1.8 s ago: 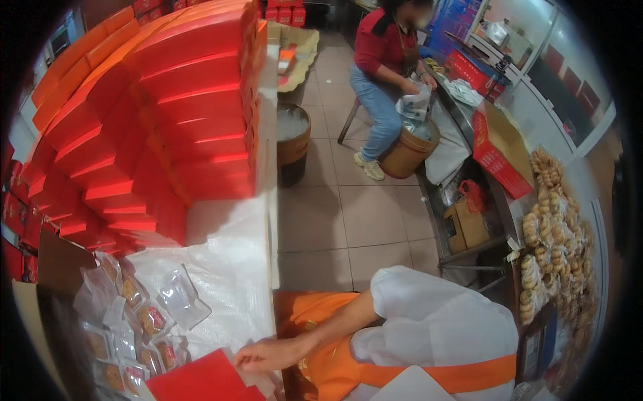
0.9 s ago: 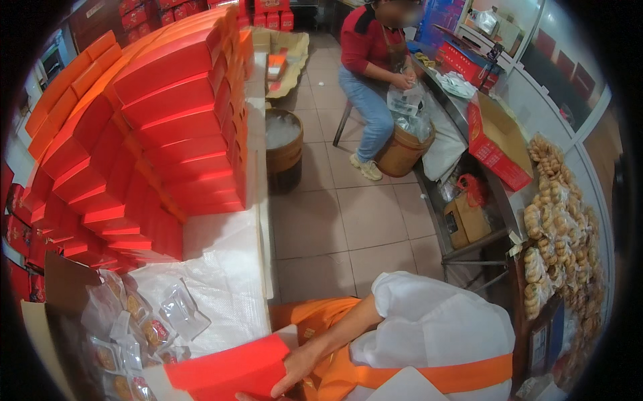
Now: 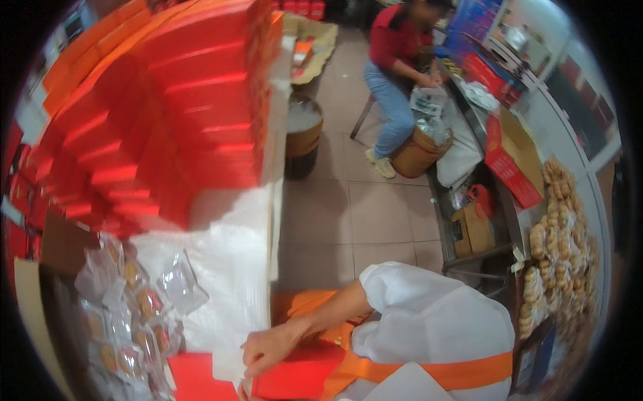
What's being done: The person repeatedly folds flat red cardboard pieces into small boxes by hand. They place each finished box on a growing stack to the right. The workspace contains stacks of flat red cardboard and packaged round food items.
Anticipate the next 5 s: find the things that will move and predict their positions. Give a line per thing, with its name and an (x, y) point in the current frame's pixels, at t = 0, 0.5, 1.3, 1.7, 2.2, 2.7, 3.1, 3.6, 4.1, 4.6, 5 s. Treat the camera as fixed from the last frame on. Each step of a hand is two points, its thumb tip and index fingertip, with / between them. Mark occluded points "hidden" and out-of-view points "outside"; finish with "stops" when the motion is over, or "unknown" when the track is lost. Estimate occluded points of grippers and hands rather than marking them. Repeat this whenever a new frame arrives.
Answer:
red cardboard box: (296, 373) outside outside outside outside outside outside (216, 397) (260, 353) (289, 374) (293, 375)
mooncake in clear wrapper: (182, 284) (182, 284) (182, 284) (182, 284) (182, 284) (191, 284) (199, 292) hidden hidden hidden hidden
left hand: (238, 359)/(228, 354) (290, 392)/(249, 392) (282, 394)/outside (267, 394)/(257, 393) (285, 388)/(266, 393) outside outside outside (250, 372)/(238, 365) (234, 359)/(225, 351) (237, 358)/(230, 350)
right hand: (252, 375)/(269, 364) (271, 361)/(254, 369) (277, 373)/(260, 371) (260, 372)/(255, 374) (271, 368)/(271, 372) (191, 287)/(165, 263) (191, 286)/(180, 269) (203, 352)/(184, 343) (246, 337)/(221, 329) (258, 363)/(258, 360) (260, 361)/(256, 352)

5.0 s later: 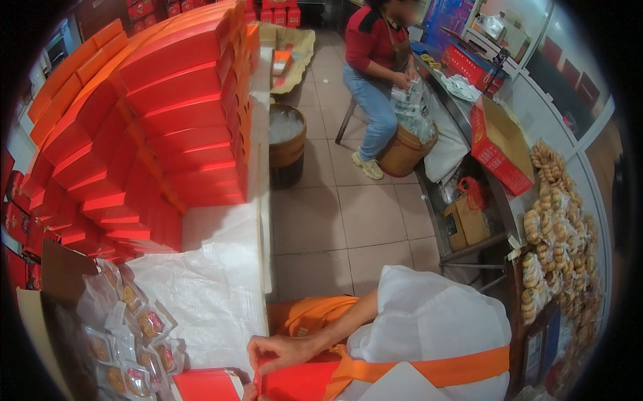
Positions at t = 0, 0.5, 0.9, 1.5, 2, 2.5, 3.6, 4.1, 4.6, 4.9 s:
red cardboard box: (296, 382) (294, 385) (294, 384) (305, 373) (225, 211) (212, 235) stops
red cardboard box: (206, 386) (206, 386) (206, 386) (206, 386) (206, 386) (219, 388) (227, 389) (254, 369) (264, 388) (297, 380)
left hand: (241, 370)/(233, 363) (240, 372)/(234, 364) (246, 372)/(240, 364) (276, 380)/(272, 374) (244, 392)/(240, 387) outside outside (258, 389)/(243, 388) (273, 396)/outside outside
right hand: (263, 371)/(257, 363) (254, 378)/(249, 374) (257, 373)/(261, 373) (289, 363)/(276, 356) (254, 202)/(250, 202) (243, 355)/(215, 350) (244, 354)/(243, 362) (283, 374)/(275, 371) (257, 356)/(243, 361) (270, 382)/(257, 386)

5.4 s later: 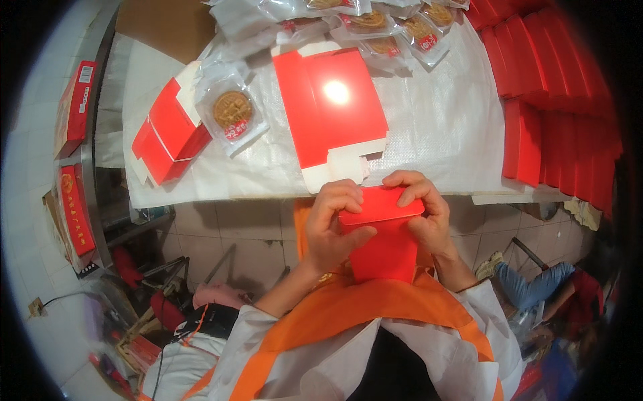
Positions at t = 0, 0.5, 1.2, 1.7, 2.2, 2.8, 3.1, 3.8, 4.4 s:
red cardboard box: (383, 234) (385, 233) (373, 179) (305, 118) (324, 105) (338, 124) (367, 140) (371, 234) (371, 226)
mooncake in clear wrapper: outside outside outside outside (447, 64) hidden hidden hidden hidden
left hand: (370, 222)/(355, 205) (363, 205)/(366, 193) (351, 175)/(333, 138) (235, 128)/(243, 117) (256, 128)/(262, 118) (276, 143)/(273, 133) (307, 162)/(297, 145) (353, 216)/(348, 198) (362, 210)/(351, 194)
right hand: (403, 214)/(402, 200) (408, 194)/(403, 189) (434, 83)/(429, 59) (461, 5)/outside (482, 82)/(467, 63) (440, 121)/(429, 88) (416, 156)/(422, 116) (390, 206)/(399, 211) (387, 201)/(394, 180)

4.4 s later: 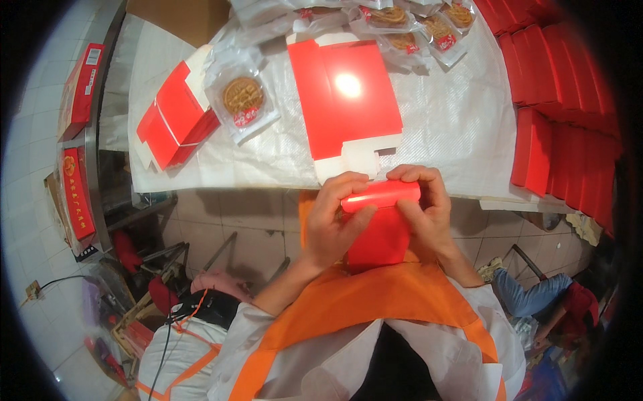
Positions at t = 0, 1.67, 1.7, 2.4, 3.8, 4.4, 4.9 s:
red cardboard box: (379, 224) (552, 158) stops
red cardboard box: hidden hidden hidden hidden (330, 113) (333, 118) (363, 116)
stack of flat red cardboard: (345, 96) (345, 96) (345, 96) (342, 95) (330, 118) stops
left hand: (372, 207)/(362, 190) (366, 170)/(376, 168) (365, 171)/(376, 169) (314, 115)/(290, 98) (309, 108)/(297, 96) (320, 114)/(327, 109) (335, 142)/(354, 137)
right hand: (397, 200)/(407, 178) (516, 197)/(507, 192) (508, 195)/(500, 190) (395, 143)/(400, 102) (369, 115)/(376, 84) (372, 129)/(365, 100) (433, 169)/(403, 155)

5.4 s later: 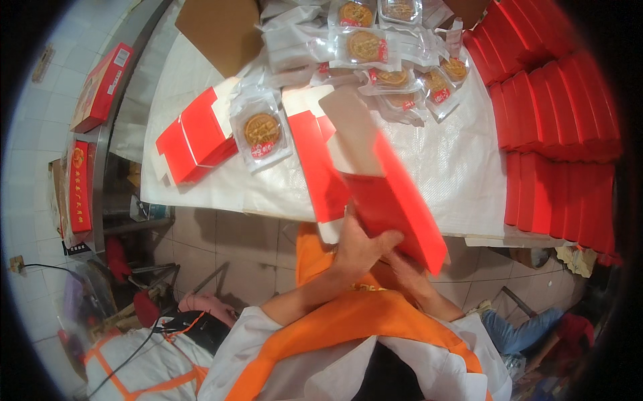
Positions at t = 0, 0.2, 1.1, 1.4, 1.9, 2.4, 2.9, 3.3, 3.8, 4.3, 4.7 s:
red cardboard box: (390, 200) (377, 192) (368, 248) (368, 238) (369, 235) (388, 227) (340, 195) (333, 160) (347, 166) (361, 162) (409, 223)
mooncake in clear wrapper: (436, 87) (436, 87) (436, 87) (436, 87) (436, 87) (436, 87) (436, 89) (486, 128) (444, 158) hidden hidden
left hand: (398, 226)/(376, 189) (375, 210)/(364, 196) (359, 239)/(353, 227) (370, 247)/(361, 229) (362, 233)/(361, 221) (381, 248)/(370, 228) (278, 182)/(266, 173) (269, 165)/(271, 155) (285, 169)/(289, 159) (302, 176)/(297, 161) (353, 243)/(332, 202)
right hand: (380, 244)/(378, 228) (376, 254)/(364, 249) (404, 231)/(416, 212) (393, 243)/(401, 226) (402, 224)/(394, 220) (406, 240)/(390, 236) (450, 110)/(446, 102) (513, 123)/(512, 116) (476, 146)/(474, 134) (442, 193)/(443, 167) (443, 217)/(448, 184)

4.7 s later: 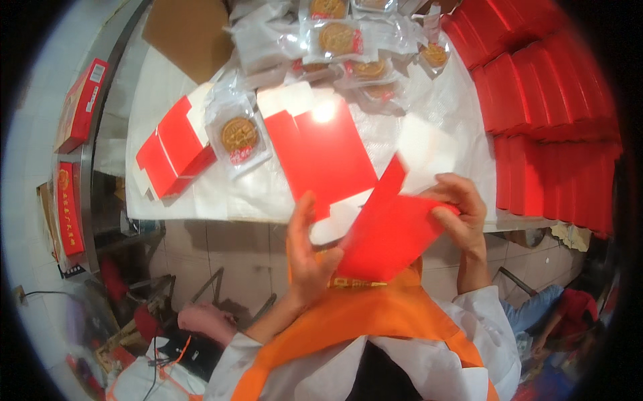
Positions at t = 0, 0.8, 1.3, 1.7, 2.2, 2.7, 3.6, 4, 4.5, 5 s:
red cardboard box: (394, 229) (349, 251) (341, 254) (340, 255) (420, 255) (547, 188) (534, 181) stops
red cardboard box: (320, 152) (320, 152) (320, 152) (320, 152) (320, 152) (320, 152) (324, 148) (312, 150) (367, 186) (353, 184)
left hand: (342, 243)/(316, 203) (349, 251)/(338, 238) (339, 235)/(341, 226) (338, 243)/(338, 233) (365, 236)/(372, 229) (313, 189)/(323, 187) (310, 164)/(283, 149) (265, 155)/(282, 139) (339, 192)/(349, 179) (361, 206)/(345, 190)
right hand: (432, 211)/(435, 177) (377, 251)/(390, 230) (376, 231)/(371, 225) (379, 233)/(372, 229) (403, 250)/(401, 228) (541, 237)/(538, 228) (340, 208)/(335, 174) (410, 206)/(394, 193) (418, 217)/(389, 202) (364, 256)/(354, 253)

